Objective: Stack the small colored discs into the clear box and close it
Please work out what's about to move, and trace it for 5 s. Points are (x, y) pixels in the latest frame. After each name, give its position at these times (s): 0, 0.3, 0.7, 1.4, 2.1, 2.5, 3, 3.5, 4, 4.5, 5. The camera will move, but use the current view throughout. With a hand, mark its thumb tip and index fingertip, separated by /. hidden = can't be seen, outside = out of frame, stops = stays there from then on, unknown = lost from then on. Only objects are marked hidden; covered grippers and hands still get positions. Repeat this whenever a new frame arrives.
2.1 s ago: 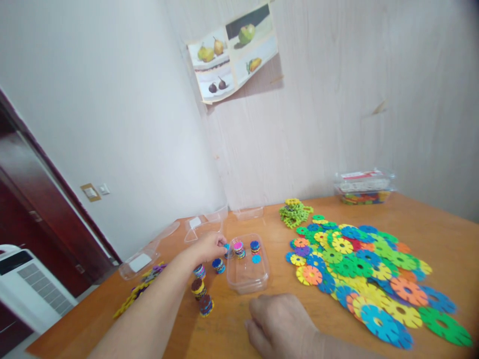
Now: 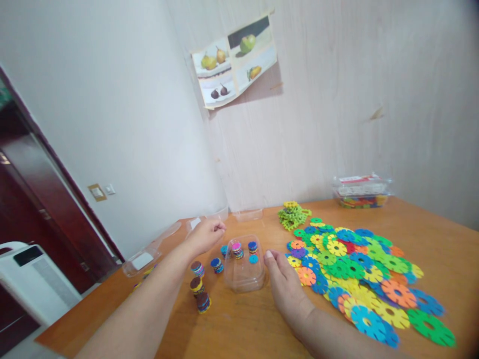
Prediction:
small light blue disc: (225, 249) (225, 249) (226, 248) (243, 240) (254, 259) (254, 258) (254, 258) (254, 258) (254, 258) (254, 258) hidden
small brown disc: hidden hidden hidden hidden hidden hidden (225, 249) (225, 249) (225, 247) (244, 245) (252, 258)
left hand: (222, 233)/(225, 233) (221, 252)/(222, 250) (224, 253)/(225, 253) (239, 246)/(241, 243) (241, 268)/(245, 273) (244, 265)/(248, 271) (218, 241)/(220, 243) (225, 254)/(225, 254) (222, 254)/(225, 252) (241, 251)/(246, 250) (247, 259)/(249, 263)
right hand: (269, 253)/(262, 258) (268, 254)/(262, 257) (266, 254)/(261, 258) (266, 255)/(259, 258) (265, 254)/(259, 257) (265, 255)/(259, 258) (264, 257)/(259, 258) stops

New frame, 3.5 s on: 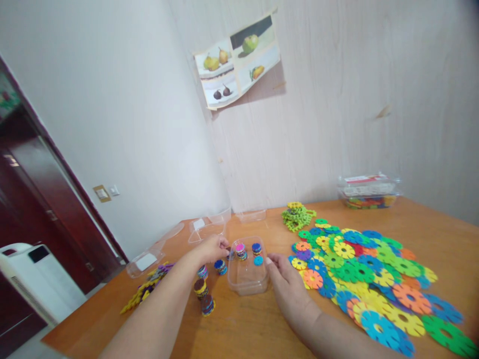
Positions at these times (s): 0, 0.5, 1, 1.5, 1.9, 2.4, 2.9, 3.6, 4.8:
small brown disc: (229, 250) (228, 249) (248, 246) (257, 260) (259, 259) (258, 259) (258, 259) (258, 259) hidden
small light blue disc: hidden hidden hidden hidden hidden (229, 251) (229, 250) (255, 252) (258, 259)
left hand: (229, 256)/(229, 255) (226, 255)/(228, 253) (245, 253)/(250, 252) (251, 261)/(253, 264) (249, 266)/(252, 271) (224, 243)/(227, 244) (227, 256)/(227, 256) (253, 258)/(253, 261) (227, 256)/(229, 253)

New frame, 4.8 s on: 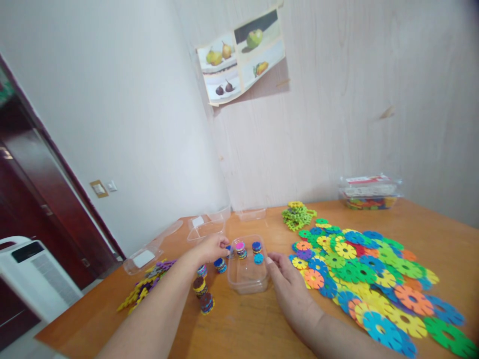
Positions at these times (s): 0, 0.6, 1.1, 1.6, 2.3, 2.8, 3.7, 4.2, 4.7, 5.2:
small dark blue disc: (228, 247) (228, 248) (228, 245) (226, 244) (241, 238) (258, 259) stops
small light blue disc: hidden hidden hidden (228, 250) (228, 250) (228, 250) (228, 250) (228, 249) (225, 242) (255, 253)
left hand: (227, 254)/(229, 251) (225, 253)/(228, 249) (225, 252)/(228, 248) (223, 252)/(227, 247) (240, 245)/(243, 239) (252, 258)/(255, 258) (224, 244)/(227, 245) (227, 257)/(226, 254) (225, 247)/(226, 245) (255, 259)/(256, 259)

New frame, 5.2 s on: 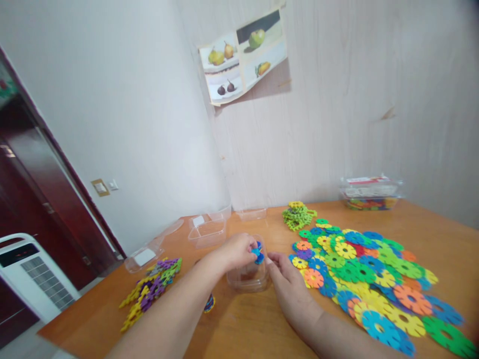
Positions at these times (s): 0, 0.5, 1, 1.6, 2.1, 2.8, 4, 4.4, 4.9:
small light blue disc: (228, 249) (228, 249) (228, 249) (229, 248) (236, 235) (259, 256) stops
small brown disc: hidden hidden hidden hidden hidden hidden (228, 248) (228, 246) (251, 244)
left hand: (256, 258)/(256, 258) (241, 243)/(246, 242) (225, 254)/(227, 250) (227, 256)/(229, 252) (235, 241)/(237, 235) (254, 258)/(259, 256) (228, 257)/(227, 255) (225, 252)/(228, 250) (248, 251)/(251, 247)

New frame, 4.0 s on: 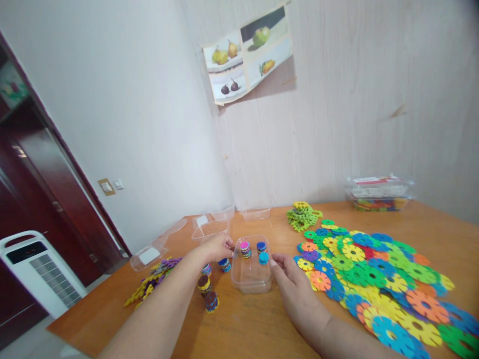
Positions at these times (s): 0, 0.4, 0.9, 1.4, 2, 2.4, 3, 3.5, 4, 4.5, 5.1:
small brown disc: (232, 248) (232, 247) (256, 245) (263, 256) (263, 256) (263, 256) (263, 256) hidden hidden hidden hidden
small dark blue disc: hidden hidden hidden hidden (233, 249) (232, 247) (259, 248) (263, 257) stops
small black disc: hidden hidden hidden hidden hidden hidden hidden hidden (232, 249) (229, 238) (260, 248)
left hand: (231, 257)/(231, 255) (229, 253)/(231, 250) (252, 251)/(255, 248) (248, 242)/(250, 241) (233, 257)/(232, 255) (231, 254)/(232, 252) (257, 256)/(259, 252) (240, 238)/(243, 236) (232, 256)/(231, 254) (231, 246)/(232, 244) (259, 257)/(263, 254)

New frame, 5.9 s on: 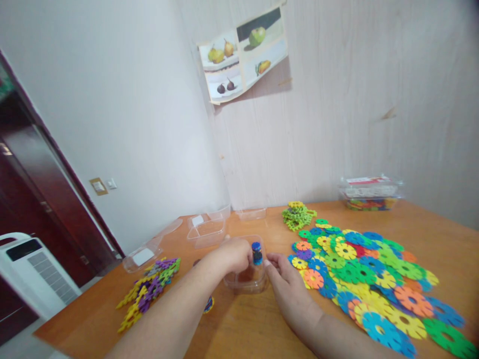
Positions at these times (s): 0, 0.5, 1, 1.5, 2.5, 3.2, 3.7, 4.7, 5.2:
small yellow disc: (228, 252) (228, 252) (228, 252) (228, 252) (228, 252) (228, 252) (228, 252) (257, 256) (259, 261)
left hand: (244, 266)/(252, 270) (236, 245)/(240, 248) (177, 241)/(181, 246) (185, 241)/(191, 246) (192, 241)/(201, 246) (194, 241)/(203, 246) stops
right hand: (266, 261)/(260, 259) (266, 262)/(263, 260) (265, 264)/(264, 260) (268, 266)/(271, 258) (243, 289)/(241, 287) (229, 255)/(231, 246) (230, 260)/(232, 250) (261, 262)/(259, 254) (243, 239)/(247, 234)

